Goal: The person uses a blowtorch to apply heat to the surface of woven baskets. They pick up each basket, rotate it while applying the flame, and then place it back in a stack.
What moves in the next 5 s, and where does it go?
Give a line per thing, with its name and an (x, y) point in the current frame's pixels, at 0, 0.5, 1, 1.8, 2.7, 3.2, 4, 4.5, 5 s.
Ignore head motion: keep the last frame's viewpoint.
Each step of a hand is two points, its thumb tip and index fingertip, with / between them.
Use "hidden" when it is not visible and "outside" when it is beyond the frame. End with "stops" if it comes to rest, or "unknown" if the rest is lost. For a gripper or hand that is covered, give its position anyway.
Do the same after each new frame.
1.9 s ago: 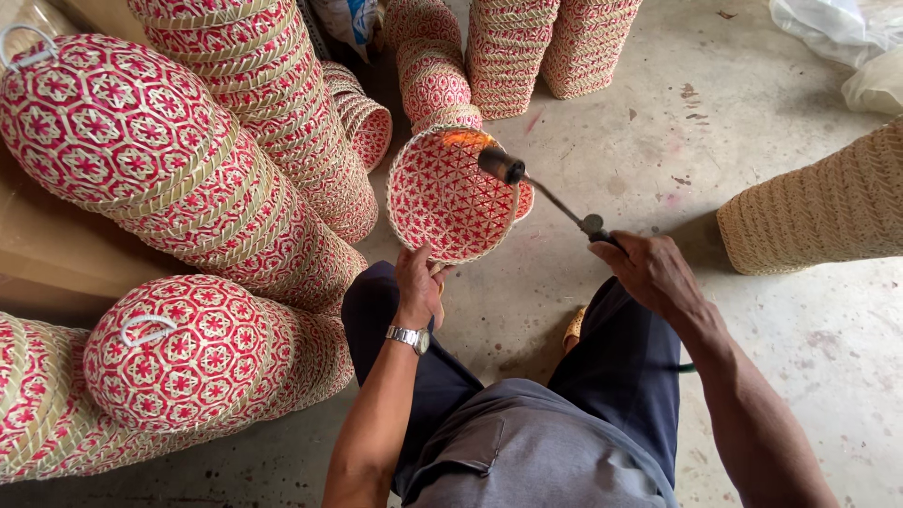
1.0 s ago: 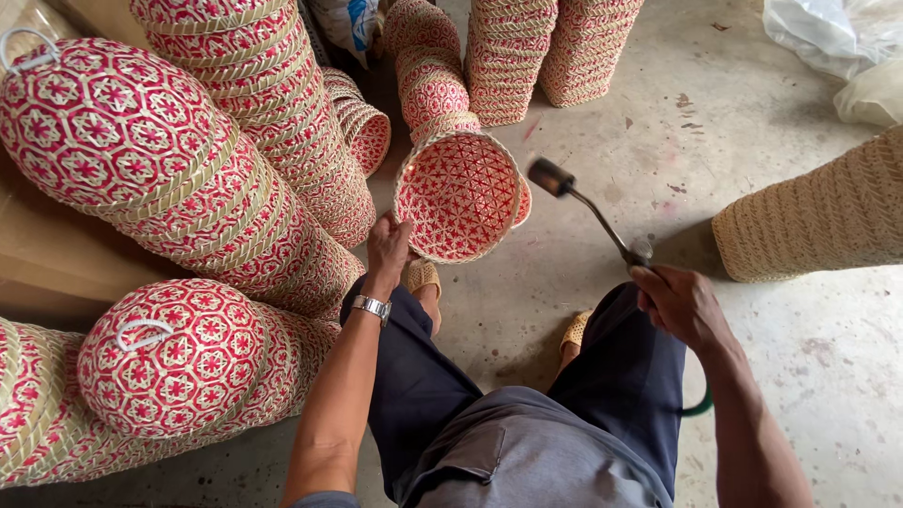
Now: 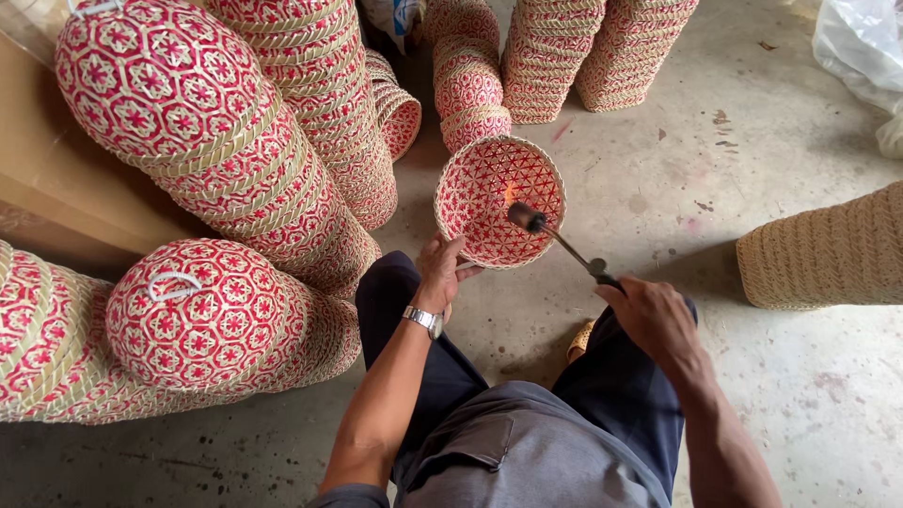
gas blowtorch: (570, 248) (624, 217) (682, 205) (653, 213) (665, 214) (692, 166) (628, 149) (626, 151) (625, 169)
red-patterned woven dome basket: (499, 200) (481, 186) (224, 195) (205, 292) (197, 311) (166, 324) stops
red-patterned woven dome basket: hidden hidden (524, 196) (524, 196) (524, 196) (524, 196) (531, 190) (508, 216) (516, 165)
left hand: (463, 237)/(462, 225) (465, 238)/(464, 226) (202, 308)/(138, 300) (190, 382)/(153, 331) (165, 297)/(95, 296) (310, 271)/(263, 246) (522, 244)/(536, 227) (521, 262)/(513, 263) (473, 167)/(475, 173)
right hand: (602, 287)/(617, 295) (661, 293)/(657, 295) (694, 266)/(697, 297) (673, 267)/(677, 297) (680, 250)/(678, 279) (706, 228)/(713, 254) (640, 188)/(651, 190) (633, 189)/(645, 191) (664, 206)/(664, 210)

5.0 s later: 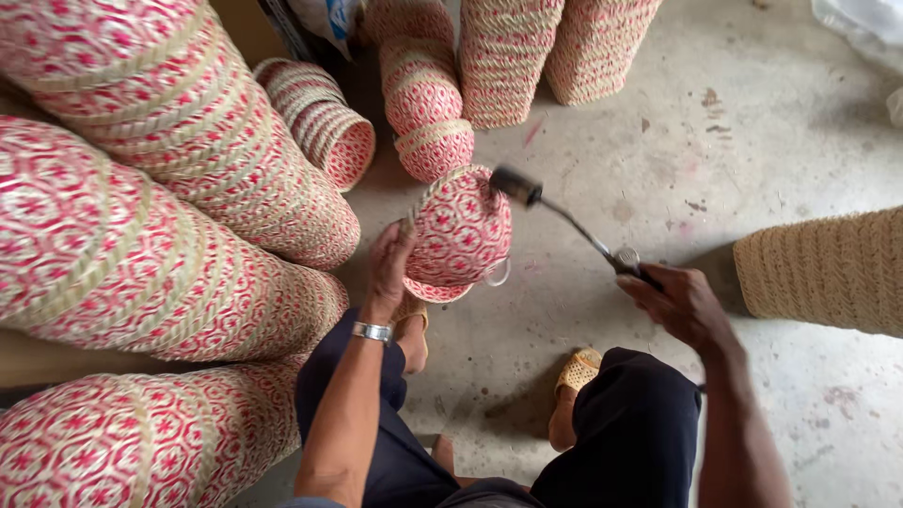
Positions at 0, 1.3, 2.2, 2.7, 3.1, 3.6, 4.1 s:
gas blowtorch: (578, 230) (581, 340) (557, 357) (522, 354) (562, 357) (546, 346) (578, 325)
red-patterned woven dome basket: (456, 226) (381, 228) (388, 271) (388, 282) (379, 263) (367, 284) (351, 270)
left hand: (407, 233)/(414, 233) (284, 264)/(320, 234) (313, 276)/(331, 295) (337, 298)/(358, 280) (307, 282)/(324, 264) (388, 329)/(391, 310) (387, 354)/(394, 337)
right hand: (624, 279)/(627, 278) (651, 429)/(650, 438) (630, 442)/(632, 430) (585, 435)/(595, 423) (622, 433)/(619, 423) (623, 422)/(626, 415) (635, 408)/(640, 396)

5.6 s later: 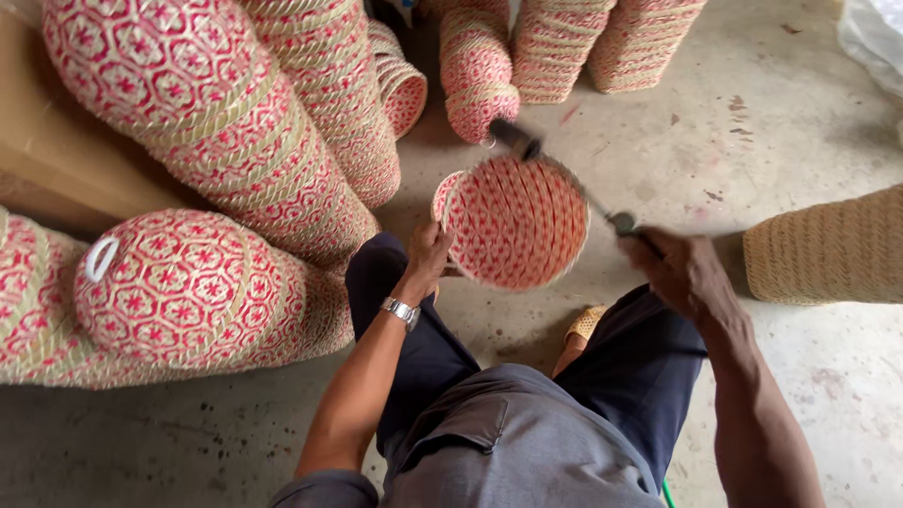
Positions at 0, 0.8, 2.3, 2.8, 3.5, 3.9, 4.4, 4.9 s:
gas blowtorch: (581, 190) (524, 230) (603, 221) (601, 198) (606, 146) (597, 147) (601, 236) (650, 198)
red-patterned woven dome basket: (516, 222) (467, 171) (484, 157) (505, 187) (536, 238) (534, 231) (522, 182) (470, 183)
left hand: (453, 230)/(456, 231) (442, 232)/(428, 216) (447, 205)/(439, 196) (447, 196)/(447, 191) (465, 232)/(473, 226) (562, 327)/(558, 283) (489, 252)/(488, 249) (446, 222)/(445, 219)
right hand: (621, 246)/(627, 242) (563, 269)/(580, 272) (636, 279)/(644, 294) (637, 251)/(639, 255) (605, 220)/(636, 234) (596, 218)/(618, 228) (638, 274)/(645, 270) (682, 254)/(683, 254)

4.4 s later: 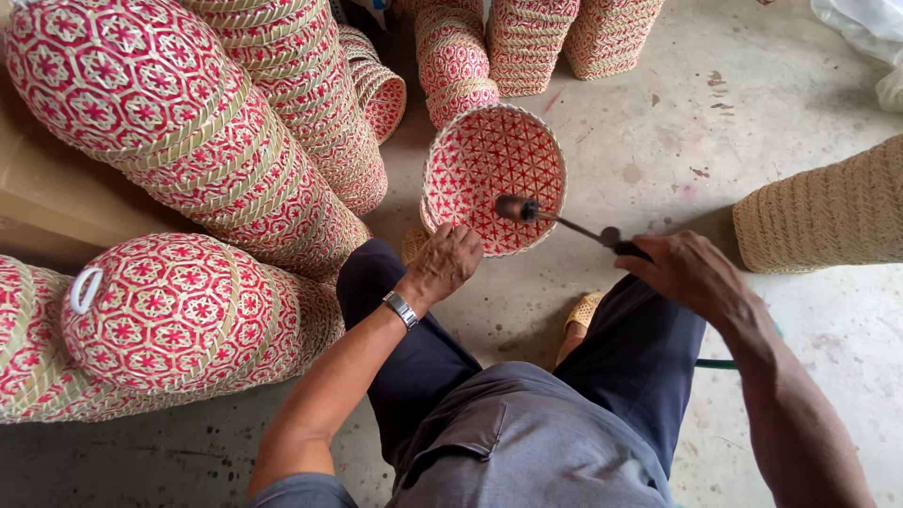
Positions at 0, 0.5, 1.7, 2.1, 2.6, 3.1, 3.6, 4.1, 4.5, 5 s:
gas blowtorch: (576, 227) (618, 185) (594, 174) (547, 231) (606, 160) (597, 163) (614, 148) (597, 152) (606, 144) (603, 139)
red-patterned woven dome basket: (494, 181) (442, 187) (435, 185) (431, 174) (310, 189) (133, 291) (149, 289) (180, 295) (160, 266) (164, 304)
left hand: (468, 254)/(467, 251) (423, 229)/(422, 225) (366, 196)/(381, 193) (390, 199)/(403, 186) (229, 279)/(232, 245) (69, 385)/(64, 356) (89, 261)/outside (186, 284)/(48, 271) (136, 247)/(49, 242) (286, 278)/(233, 257)
right hand: (615, 261)/(622, 256) (655, 237)/(657, 237) (640, 220)/(648, 239) (608, 270)/(606, 265) (645, 224)/(657, 243) (639, 223)/(647, 232) (658, 212)/(669, 226) (638, 214)/(649, 224) (645, 205)/(656, 214) (638, 198)/(650, 212)

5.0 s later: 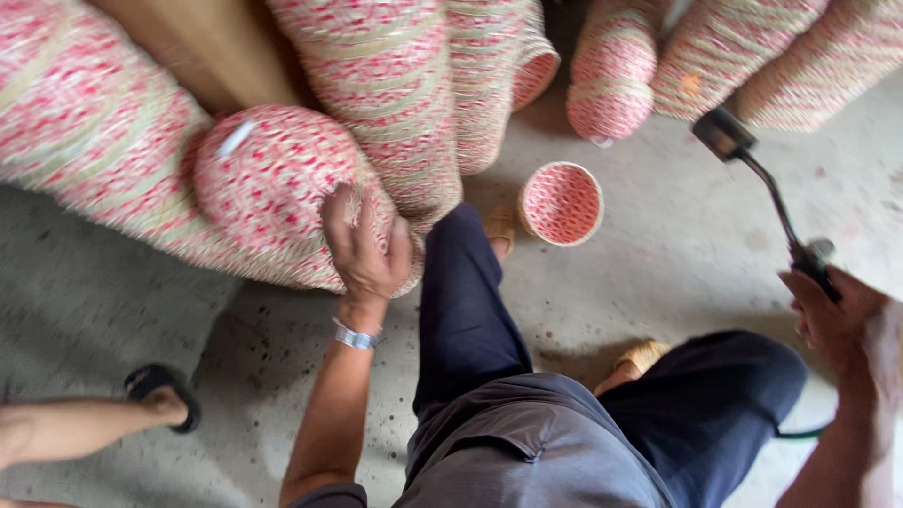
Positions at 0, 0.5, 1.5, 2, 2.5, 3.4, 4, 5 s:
gas blowtorch: (776, 200) (809, 183) (731, 177) (706, 194) (737, 265) (727, 280) (720, 265) (706, 276)
red-patterned woven dome basket: (562, 203) (562, 203) (648, 237) (673, 264) (578, 197) (558, 151) (560, 151) (557, 139)
red-patterned woven dome basket: hidden hidden (719, 201) (805, 279) (746, 378) stops
left hand: (403, 222)/(367, 185) (567, 259)/(565, 231) (640, 227)/(643, 232) (685, 244)/(692, 245) (539, 175)/(543, 183) (480, 159)/(507, 145) (506, 136)/(501, 163) (501, 146)/(518, 130)
right hand: (789, 280)/(794, 300) (800, 243)/(814, 256) (729, 235)/(760, 236) (727, 250)/(760, 261) (789, 328)/(787, 333) (769, 355)/(764, 353) (775, 341)/(768, 346) (758, 337)/(753, 347)

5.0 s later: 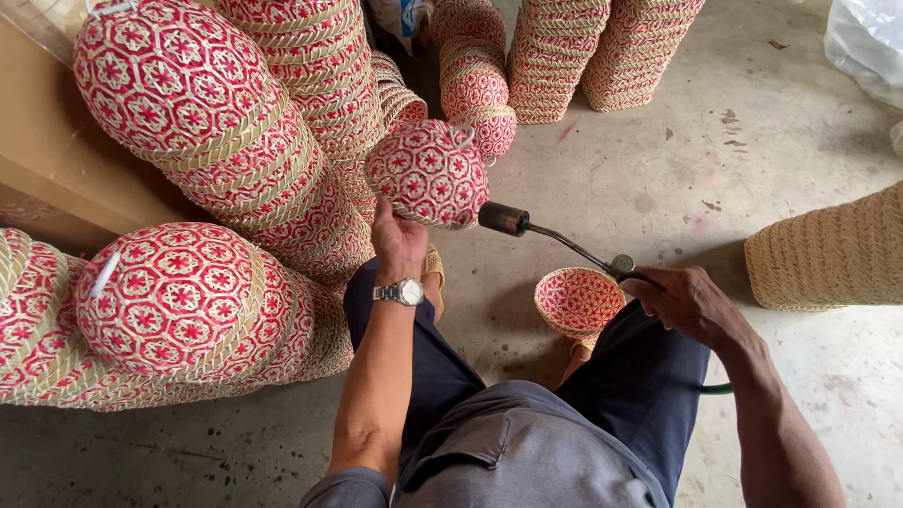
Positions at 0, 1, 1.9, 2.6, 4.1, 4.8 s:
gas blowtorch: (576, 248) (601, 202) (538, 162) (593, 141) (531, 233) (565, 231)
red-patterned woven dome basket: (427, 175) (424, 167) (473, 181) (555, 240) (439, 170) (432, 177)
left hand: (377, 194)/(390, 177) (443, 237)/(450, 221) (479, 262)/(487, 250) (538, 260)/(516, 207) (427, 236)/(408, 217) (432, 246)/(414, 225)
right hand: (628, 283)/(631, 293) (651, 249)/(651, 248) (585, 216)/(591, 211) (621, 218)/(632, 211) (574, 282)/(580, 272) (607, 277)/(616, 275)

